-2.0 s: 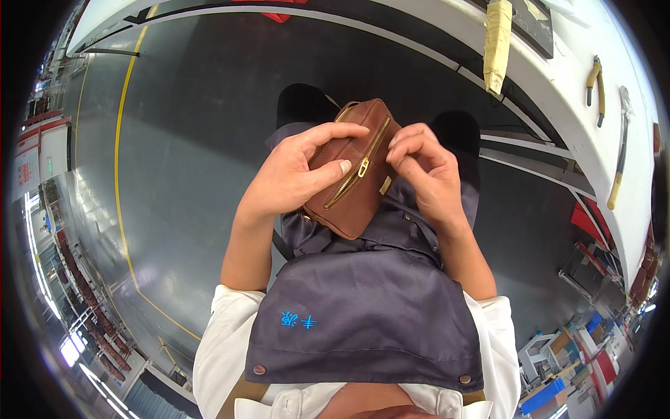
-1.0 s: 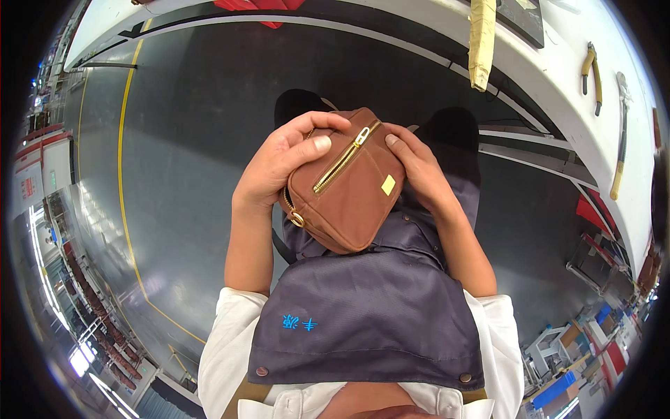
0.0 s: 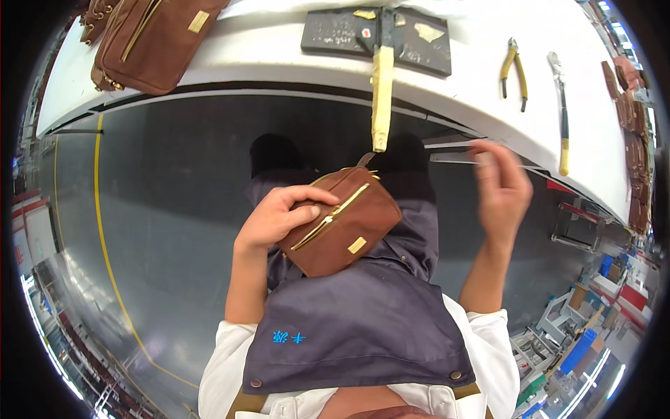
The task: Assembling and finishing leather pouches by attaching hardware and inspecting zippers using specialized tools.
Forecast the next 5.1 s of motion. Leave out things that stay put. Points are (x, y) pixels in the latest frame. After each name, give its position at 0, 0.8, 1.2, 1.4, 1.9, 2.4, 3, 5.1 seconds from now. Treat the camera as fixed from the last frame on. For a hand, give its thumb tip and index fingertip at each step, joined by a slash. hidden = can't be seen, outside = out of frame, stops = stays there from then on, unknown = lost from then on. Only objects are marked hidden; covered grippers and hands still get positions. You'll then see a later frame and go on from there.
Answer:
brown zippered pouch: (341, 223) (308, 230) (330, 242) (331, 253) (336, 242) (336, 243) (338, 241) (305, 198)
yellow-handled pliers: (513, 70) (555, 86) (360, 212) (356, 240) (384, 227) (379, 231) (381, 234) (543, 80)
left hand: (317, 210)/(333, 200) (301, 250)/(309, 189) (333, 245)/(352, 191) (332, 245)/(353, 190) (326, 255)/(357, 200) (326, 257)/(357, 204) (328, 257)/(360, 205) (327, 255)/(346, 210)
right hand: (485, 158)/(482, 146) (553, 121)/(543, 108) (394, 226)/(373, 213) (395, 233)/(375, 222) (426, 213)/(422, 197) (427, 212)/(419, 199) (431, 220)/(421, 208) (546, 97)/(550, 79)

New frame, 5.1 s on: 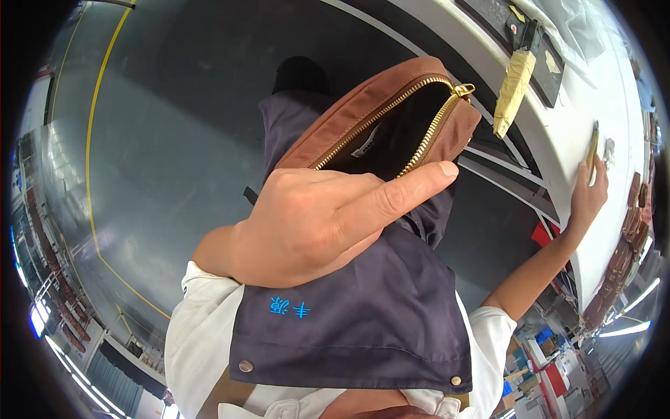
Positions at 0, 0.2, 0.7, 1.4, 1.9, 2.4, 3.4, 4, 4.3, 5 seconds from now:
brown zippered pouch: (382, 136) (374, 124) (378, 116) (387, 153) (366, 165) (354, 175) (367, 153) (375, 198) stops
yellow-handled pliers: (593, 152) (592, 153) (592, 153) (592, 153) (592, 153) (592, 153) (592, 153) (590, 144) (603, 155) (438, 198)
left hand: (368, 207)/(436, 170) (367, 196)/(425, 156) (370, 184)/(415, 141) (375, 174)/(397, 128) (368, 137)/(385, 120) (354, 124)/(369, 116) (328, 146)/(363, 115) (322, 186)/(366, 182) (336, 178)/(376, 183) (367, 221)/(409, 167)
right hand: (586, 165)/(596, 154) (527, 181)/(540, 174) (405, 191)/(417, 176) (406, 178)/(411, 166) (408, 151)/(413, 126) (393, 135)/(387, 120) (487, 153)/(487, 140) (582, 153)/(585, 160) (591, 172)/(589, 161) (466, 201)/(466, 183)

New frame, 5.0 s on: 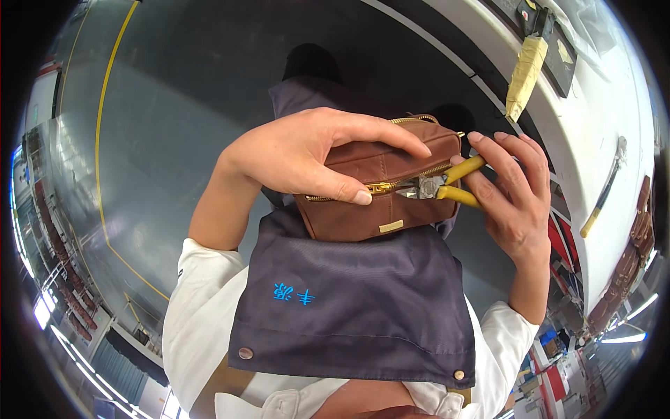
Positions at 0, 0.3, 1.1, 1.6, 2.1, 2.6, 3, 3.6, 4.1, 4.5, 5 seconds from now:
brown zippered pouch: (379, 183) (379, 188) (383, 192) (387, 187) (366, 171) (346, 166) (369, 133) (352, 123) (321, 128) (323, 136) (317, 133)
yellow-handled pliers: (444, 184) (439, 189) (438, 203) (462, 192) (599, 136) stops
left hand: (369, 205)/(415, 152) (369, 216)/(417, 161) (370, 226)/(423, 170) (361, 226)/(412, 166) (362, 149)/(394, 125) (358, 78)/(385, 85) (349, 142)/(386, 85) (330, 169)/(337, 118) (349, 166)/(337, 139) (348, 176)/(340, 154) (342, 177)/(334, 157)
right hand: (475, 190)/(475, 171) (475, 195)/(473, 176) (479, 214)/(481, 195) (493, 186)/(502, 177) (513, 155)/(521, 137) (399, 135)/(383, 118) (403, 141)/(417, 115) (391, 127)/(395, 124) (373, 148)/(364, 130) (374, 159)/(363, 139) (371, 160)/(359, 141)

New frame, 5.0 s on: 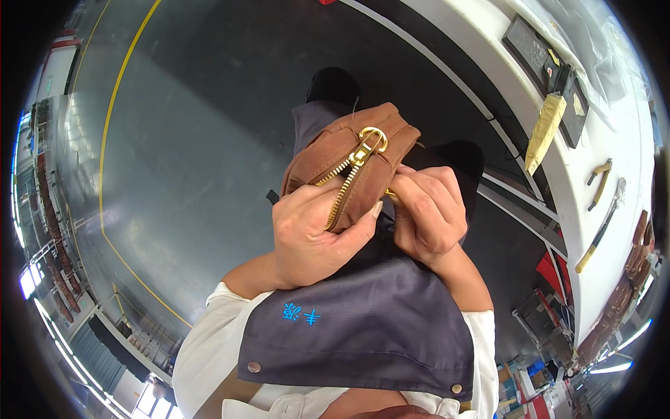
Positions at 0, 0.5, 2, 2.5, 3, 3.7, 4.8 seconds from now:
brown zippered pouch: (351, 162) (347, 157) (364, 166) (372, 155) (462, 12) (457, 15) outside
left hand: (370, 208)/(366, 189) (367, 199)/(361, 184) (383, 202)/(371, 188) (381, 161)/(377, 150) (494, 49)/(483, 34) outside outside
right hand: (397, 194)/(390, 176) (391, 191)/(387, 174) (398, 189)/(407, 183) (391, 180)/(414, 149) (393, 104)/(517, 44) (464, 29)/(517, 19) outside

